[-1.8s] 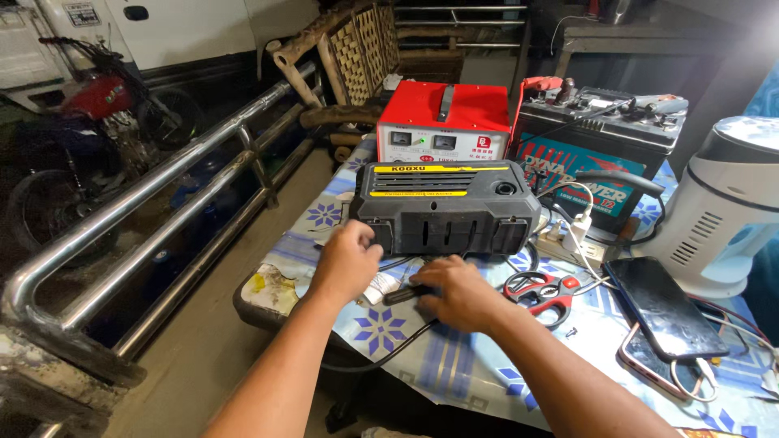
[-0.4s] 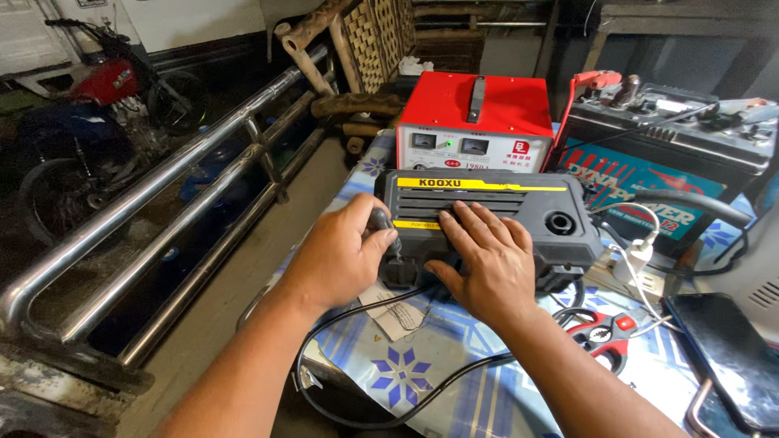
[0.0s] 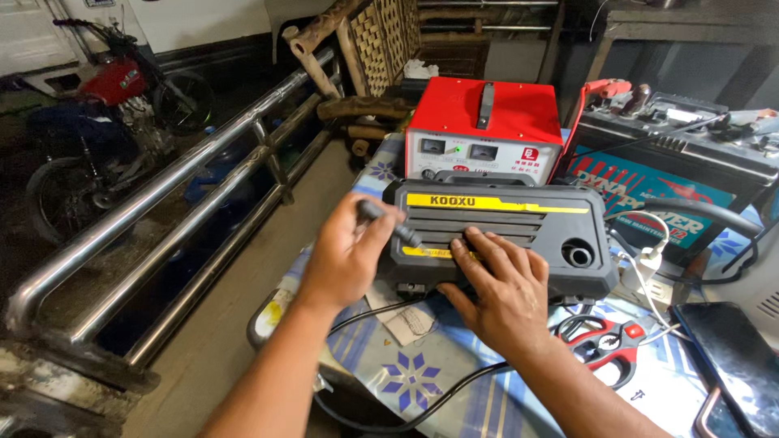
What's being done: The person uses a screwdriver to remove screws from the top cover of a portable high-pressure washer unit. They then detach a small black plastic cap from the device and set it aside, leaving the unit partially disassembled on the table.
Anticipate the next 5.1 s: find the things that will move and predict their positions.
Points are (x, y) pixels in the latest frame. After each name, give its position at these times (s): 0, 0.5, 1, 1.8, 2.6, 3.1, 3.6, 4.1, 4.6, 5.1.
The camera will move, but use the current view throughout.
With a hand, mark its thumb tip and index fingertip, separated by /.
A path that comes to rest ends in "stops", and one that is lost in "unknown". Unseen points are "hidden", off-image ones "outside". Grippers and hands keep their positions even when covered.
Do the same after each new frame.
black-handled screwdriver: (392, 225) (399, 221) (401, 231) (410, 265) (415, 263) (426, 266) hidden hidden hidden hidden
left hand: (393, 217)/(391, 217) (392, 216)/(385, 217) (396, 224)/(392, 220) (418, 274)/(407, 256) (444, 275)/(414, 260) (434, 274)/(418, 257) (441, 267)/(429, 256) (428, 288)/(407, 277) (435, 290)/(421, 277) (446, 297)/(436, 279)
right hand: (443, 288)/(456, 241) (458, 221)/(477, 212) (447, 223)/(471, 179) (447, 232)/(482, 182) (448, 237)/(487, 181) stops

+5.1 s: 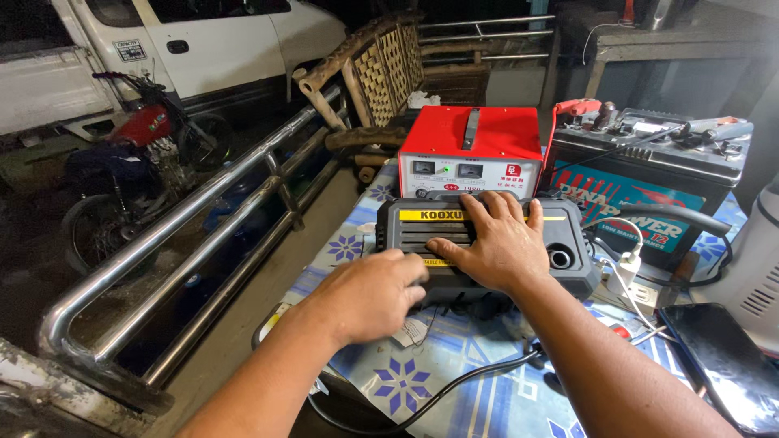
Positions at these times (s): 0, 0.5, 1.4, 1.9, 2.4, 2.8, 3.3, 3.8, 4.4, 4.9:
black and yellow KOOXU pressure washer: (483, 248) (483, 247) (484, 247) (485, 245) (486, 245) (487, 245) (486, 245) (482, 249) (475, 251) (467, 252)
black-handled screwdriver: hidden hidden hidden hidden hidden hidden hidden (390, 240) (364, 240) (361, 276)
left hand: (424, 293)/(417, 279) (428, 288)/(423, 271) (414, 275)/(391, 267) (420, 268)/(396, 259) (425, 269)/(398, 253) (424, 272)/(393, 263) (418, 264)/(390, 255) (399, 231)/(383, 226) (370, 248)/(367, 232) (368, 270)/(368, 262)
right hand: (432, 245)/(467, 194) (431, 243)/(466, 194) (432, 241)/(467, 192) (433, 241)/(467, 193) (433, 240)/(467, 193) (432, 240)/(467, 195) (433, 238)/(468, 196) (436, 281)/(458, 194) (470, 319)/(451, 199) (472, 313)/(444, 208)

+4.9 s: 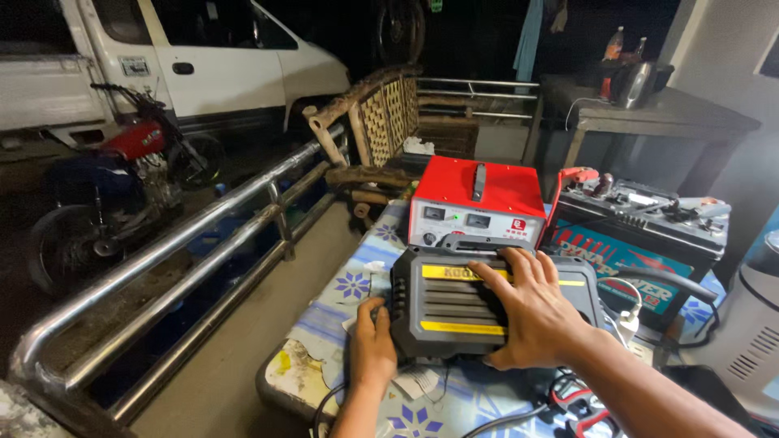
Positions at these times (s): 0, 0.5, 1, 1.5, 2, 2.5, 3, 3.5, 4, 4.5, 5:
black-handled screwdriver: (374, 314) (373, 312) (355, 289) (550, 256) (593, 315) (612, 343) (625, 349) (617, 329) (615, 332) (615, 343) hidden
left hand: (382, 309)/(381, 300) (379, 308)/(377, 299) (369, 285)/(358, 279) (569, 245)/(549, 258) (614, 319)/(592, 317) (625, 363)/(615, 339) (618, 362)/(609, 341) (637, 351)/(610, 329) (621, 346)/(612, 327) (609, 356)/(603, 335) (630, 357)/(598, 331)
right hand: (493, 363)/(471, 257) (491, 347)/(473, 247) (574, 303)/(560, 284) (587, 303)/(576, 287) (589, 321)/(585, 291) (593, 326)/(583, 287) (597, 327)/(584, 286) (591, 329)/(579, 287) stops

